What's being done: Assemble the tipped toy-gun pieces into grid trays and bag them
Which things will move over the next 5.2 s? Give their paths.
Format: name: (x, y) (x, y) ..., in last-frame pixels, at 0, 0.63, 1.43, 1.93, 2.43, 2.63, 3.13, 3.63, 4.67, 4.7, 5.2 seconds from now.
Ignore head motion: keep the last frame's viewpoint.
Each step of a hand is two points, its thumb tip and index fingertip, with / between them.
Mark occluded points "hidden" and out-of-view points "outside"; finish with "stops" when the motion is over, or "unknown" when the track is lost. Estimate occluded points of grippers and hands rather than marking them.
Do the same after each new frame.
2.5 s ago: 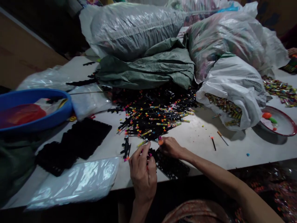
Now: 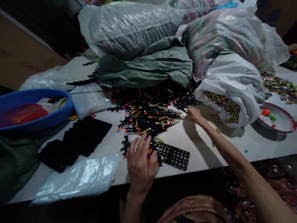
black toy gun with colored tip: (184, 111) (165, 139) hidden hidden hidden hidden hidden hidden hidden hidden hidden
black toy gun with colored tip: hidden hidden hidden (179, 118) (170, 136) (164, 142) hidden hidden hidden hidden hidden
black toy gun with colored tip: hidden hidden hidden hidden hidden hidden hidden hidden (184, 104) (184, 104) (173, 134)
right hand: (186, 120)/(185, 119) (164, 150)/(164, 149) (166, 145)/(167, 144) (186, 121)/(185, 121) (164, 143)/(164, 142) (164, 143)/(163, 142) (163, 144)/(162, 143) (180, 112)/(178, 113) unknown

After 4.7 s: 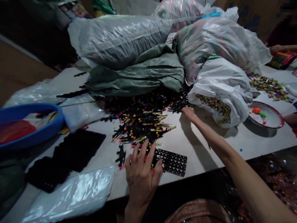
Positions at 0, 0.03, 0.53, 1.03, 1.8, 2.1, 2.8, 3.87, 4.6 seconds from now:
black plastic grid tray: (166, 162) (166, 161) (166, 159) (165, 162) (168, 162) (167, 163) (163, 172) (169, 160) (166, 160)
black toy gun with colored tip: (177, 109) (177, 109) (168, 141) (158, 163) hidden hidden hidden hidden hidden
black toy gun with colored tip: hidden hidden hidden hidden hidden hidden hidden (191, 123) (170, 181)
left hand: (158, 160)/(156, 144) (158, 160)/(155, 144) (156, 161)/(156, 144) (156, 163)/(156, 148) (156, 165)/(158, 159) (156, 166)/(158, 159) (154, 186)/(155, 168) (160, 161)/(163, 146) (168, 165)/(163, 146)

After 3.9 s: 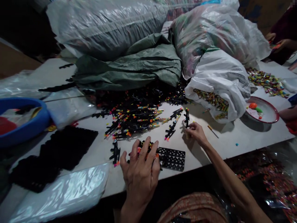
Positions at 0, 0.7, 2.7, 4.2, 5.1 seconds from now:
black toy gun with colored tip: (187, 119) (166, 177) hidden hidden hidden
black toy gun with colored tip: (171, 130) (171, 130) (176, 121) hidden hidden
black toy gun with colored tip: (175, 114) (175, 114) hidden (171, 120) (177, 157)
left hand: (155, 158)/(157, 143) (162, 162)/(158, 144) (156, 157)/(159, 143) (155, 159)/(158, 143) (163, 159)/(160, 143)
right hand: (184, 129)/(186, 128) (169, 168)/(166, 166) (183, 129)/(181, 125) (179, 122)/(180, 122) (169, 170)/(166, 166)

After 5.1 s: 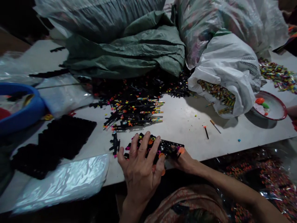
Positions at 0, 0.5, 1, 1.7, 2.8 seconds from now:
black plastic grid tray: (162, 149) (158, 155) (159, 150) (159, 147) (159, 150)
black toy gun with colored tip: hidden (151, 112) (171, 129) hidden hidden
left hand: (163, 154)/(161, 138) (159, 156)/(162, 144) (158, 155)/(159, 154) (159, 156)/(161, 137) (158, 153)/(162, 137)
right hand: (168, 163)/(166, 159) (160, 113)/(157, 113) (182, 141)/(180, 139) (162, 152)/(159, 149) (161, 139)/(159, 137)

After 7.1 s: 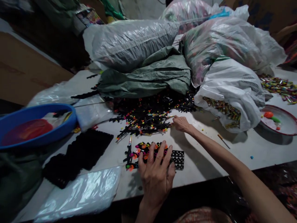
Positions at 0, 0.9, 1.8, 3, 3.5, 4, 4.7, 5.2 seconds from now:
black plastic grid tray: (162, 159) (167, 153) (167, 160) (166, 158) (169, 154) (163, 156) (165, 155) (165, 154)
black toy gun with colored tip: (166, 125) (182, 157) hidden hidden hidden hidden hidden hidden
black toy gun with colored tip: hidden hidden hidden (156, 132) (174, 137) hidden hidden hidden
black toy gun with colored tip: hidden hidden hidden hidden hidden hidden (185, 128) (186, 145)
right hand: (173, 123)/(172, 122) (180, 167)/(178, 164) (178, 128)/(175, 128) (168, 136)/(165, 136) (173, 150)/(173, 149) (169, 123)/(166, 122) (191, 136)/(192, 133) (178, 162)/(181, 156)

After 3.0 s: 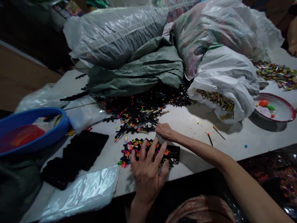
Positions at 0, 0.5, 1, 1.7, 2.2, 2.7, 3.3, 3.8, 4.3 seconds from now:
black plastic grid tray: (159, 154) (161, 150) (155, 152) stops
black toy gun with colored tip: (150, 129) (169, 133) hidden hidden hidden hidden hidden hidden hidden
black toy gun with colored tip: hidden hidden hidden (180, 122) (181, 140) (175, 165) hidden hidden hidden
black toy gun with colored tip: hidden hidden hidden hidden (183, 120) (183, 120) (183, 120) (167, 152) hidden
right hand: (163, 132)/(160, 132) (168, 145)/(169, 144) (163, 118)/(160, 118) (186, 131)/(187, 127) (173, 156)/(176, 150) (177, 161)/(174, 159) (184, 133)/(183, 132) (172, 154)/(170, 152) (178, 127)/(178, 127)

